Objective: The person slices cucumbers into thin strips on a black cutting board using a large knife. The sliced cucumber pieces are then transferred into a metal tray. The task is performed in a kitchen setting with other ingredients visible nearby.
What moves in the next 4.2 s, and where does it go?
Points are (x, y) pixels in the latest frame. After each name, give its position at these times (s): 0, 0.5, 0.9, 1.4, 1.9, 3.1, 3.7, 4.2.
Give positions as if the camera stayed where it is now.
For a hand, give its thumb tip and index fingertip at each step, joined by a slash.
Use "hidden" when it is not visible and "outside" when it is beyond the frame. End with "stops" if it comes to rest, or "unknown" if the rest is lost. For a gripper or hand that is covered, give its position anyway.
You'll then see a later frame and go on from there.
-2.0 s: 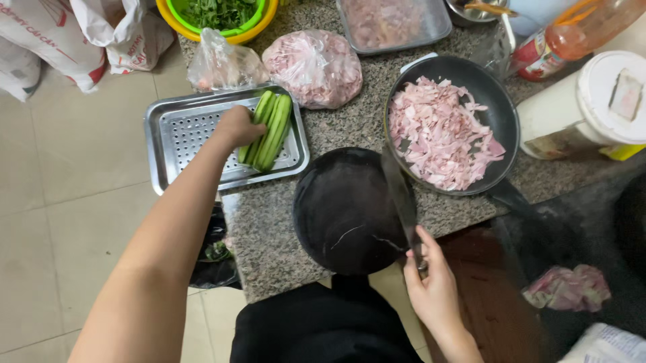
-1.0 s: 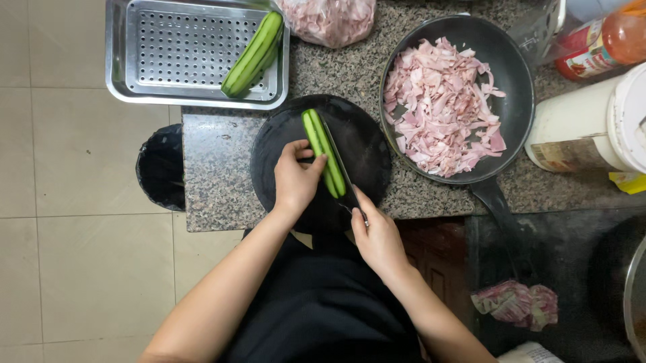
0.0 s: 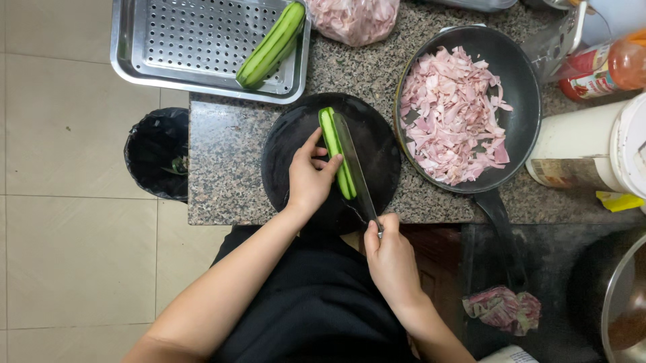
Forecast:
large kitchen knife: (357, 176) (353, 169) (349, 158) (351, 170) (360, 208) (356, 171) (343, 161) (340, 173)
peeled cucumber: (337, 153) (337, 152) (336, 151) (336, 152) (336, 152) (306, 145) (330, 148) (330, 142)
left hand: (339, 157)/(320, 129) (339, 157)/(320, 128) (337, 158)/(319, 131) (336, 158)/(317, 131) (337, 156)/(317, 128) (312, 178)/(296, 142) (325, 174)/(330, 142) (322, 174)/(330, 144)
right hand: (371, 227)/(378, 228) (368, 221)/(378, 229) (364, 206)/(368, 215) (366, 208)/(368, 218) (368, 249)/(376, 257) (368, 220)/(362, 210) (356, 211)/(354, 180) (352, 214)/(350, 183)

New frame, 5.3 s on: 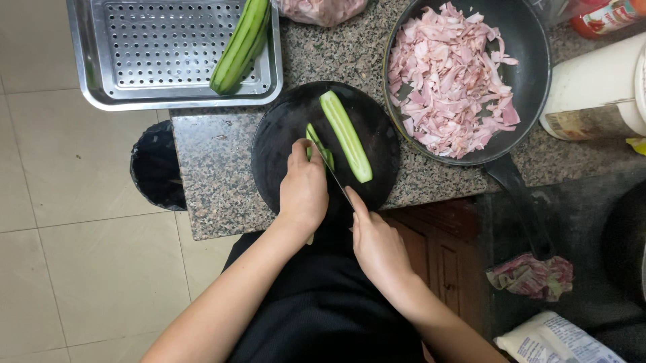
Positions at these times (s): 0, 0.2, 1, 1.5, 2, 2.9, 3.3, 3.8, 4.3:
large kitchen knife: (336, 179) (331, 168) (331, 157) (332, 160) (330, 157) (336, 169) (328, 149) (328, 155) (334, 169)
left hand: (313, 179)/(314, 147) (316, 179)/(314, 147) (315, 181)/(315, 151) (319, 192)/(315, 150) (319, 214)/(317, 164) (313, 168)/(315, 146) (313, 167)/(315, 150) stops
right hand: (356, 216)/(349, 187) (349, 206)/(342, 179) (349, 197)/(343, 174) (350, 202)/(345, 177) (351, 201)/(344, 176) (353, 209)/(348, 181) (349, 195)/(343, 170) (343, 195)/(338, 172) (351, 211)/(345, 188)

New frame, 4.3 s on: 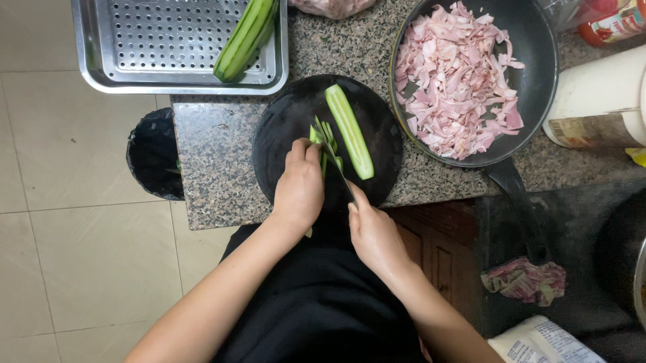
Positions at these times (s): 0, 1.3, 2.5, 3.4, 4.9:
large kitchen knife: (336, 163) (331, 146) (333, 158) (327, 155) (322, 152)
left hand: (315, 163)/(317, 148) (312, 193)/(317, 161) (309, 169)/(313, 151) (308, 170)/(312, 157) (312, 178)/(313, 165)
right hand: (351, 207)/(346, 183) (350, 188)/(346, 167) (349, 202)/(344, 180) (340, 194)/(338, 175) (337, 191)/(339, 173)

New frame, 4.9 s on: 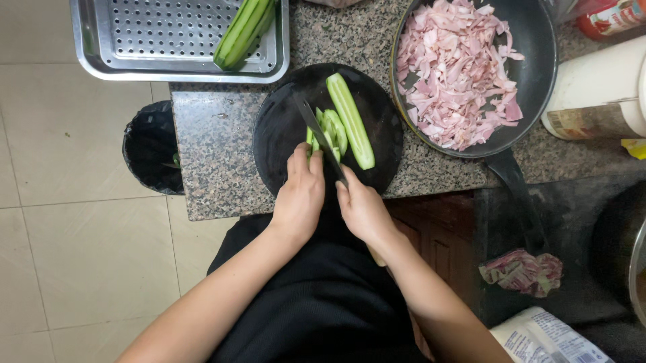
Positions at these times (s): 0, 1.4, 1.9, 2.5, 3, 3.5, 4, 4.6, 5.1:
right hand: (338, 183)/(339, 165) (345, 194)/(340, 174) (342, 187)/(338, 167) (338, 183)/(335, 164) (336, 191)/(336, 176) (341, 200)/(338, 182) (340, 189)/(337, 179) (345, 198)/(344, 190) (337, 191)/(338, 187)

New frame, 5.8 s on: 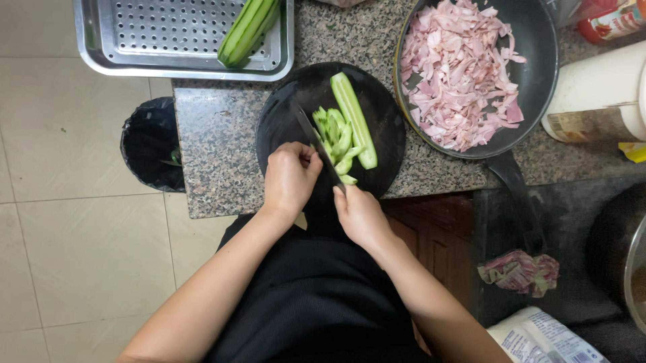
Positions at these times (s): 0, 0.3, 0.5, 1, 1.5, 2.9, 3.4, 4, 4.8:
large kitchen knife: (318, 146) (322, 139) (329, 142) (322, 157) (329, 194) (350, 150) (342, 134) (348, 182) (360, 161)
peeled cucumber half: (354, 120) (354, 120) (354, 120) (354, 120) (354, 120) (299, 172) (318, 163) (314, 162) (313, 159)
left hand: (312, 156)/(312, 159) (314, 155)/(314, 157) (305, 152)/(311, 145) (331, 167)/(328, 162) (342, 93)/(334, 89) (292, 123)/(278, 123) (317, 169)/(306, 135) (306, 179)/(302, 141) (316, 177)/(304, 135)
right hand: (337, 189)/(339, 195) (344, 182)/(344, 183) (353, 182)/(358, 180) (349, 201)/(359, 187) (362, 234)/(363, 208) (372, 180)/(366, 171) (361, 184)/(361, 163) (380, 226)/(371, 205) (380, 208)/(375, 188)

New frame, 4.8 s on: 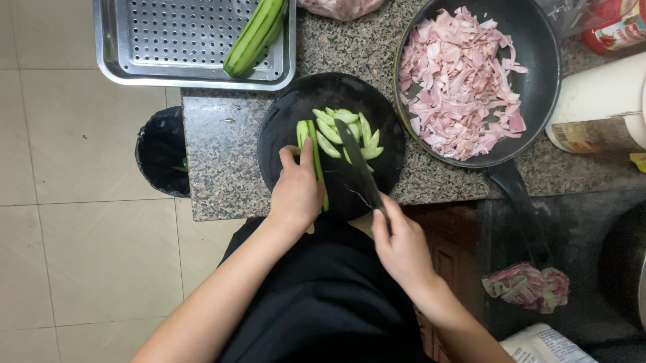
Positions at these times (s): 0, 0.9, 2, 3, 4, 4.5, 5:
large kitchen knife: (359, 166) (331, 169) (325, 155) (322, 169) (325, 173) (325, 164) (321, 171)
peeled cucumber half: (314, 164) (306, 146) (304, 141) (300, 145) (304, 150) (305, 155) (304, 158)
left hand: (317, 183)/(305, 141) (308, 177)/(306, 143) (313, 166)/(304, 153) (304, 166)/(304, 162) (301, 172)/(303, 171) (304, 178)/(305, 174) (305, 179)/(306, 175)
right hand: (378, 214)/(374, 194) (352, 208)/(343, 180) (346, 196)/(342, 175) (343, 211)/(339, 190) (349, 214)/(343, 193) (349, 206)/(343, 186) (344, 212)/(339, 193)

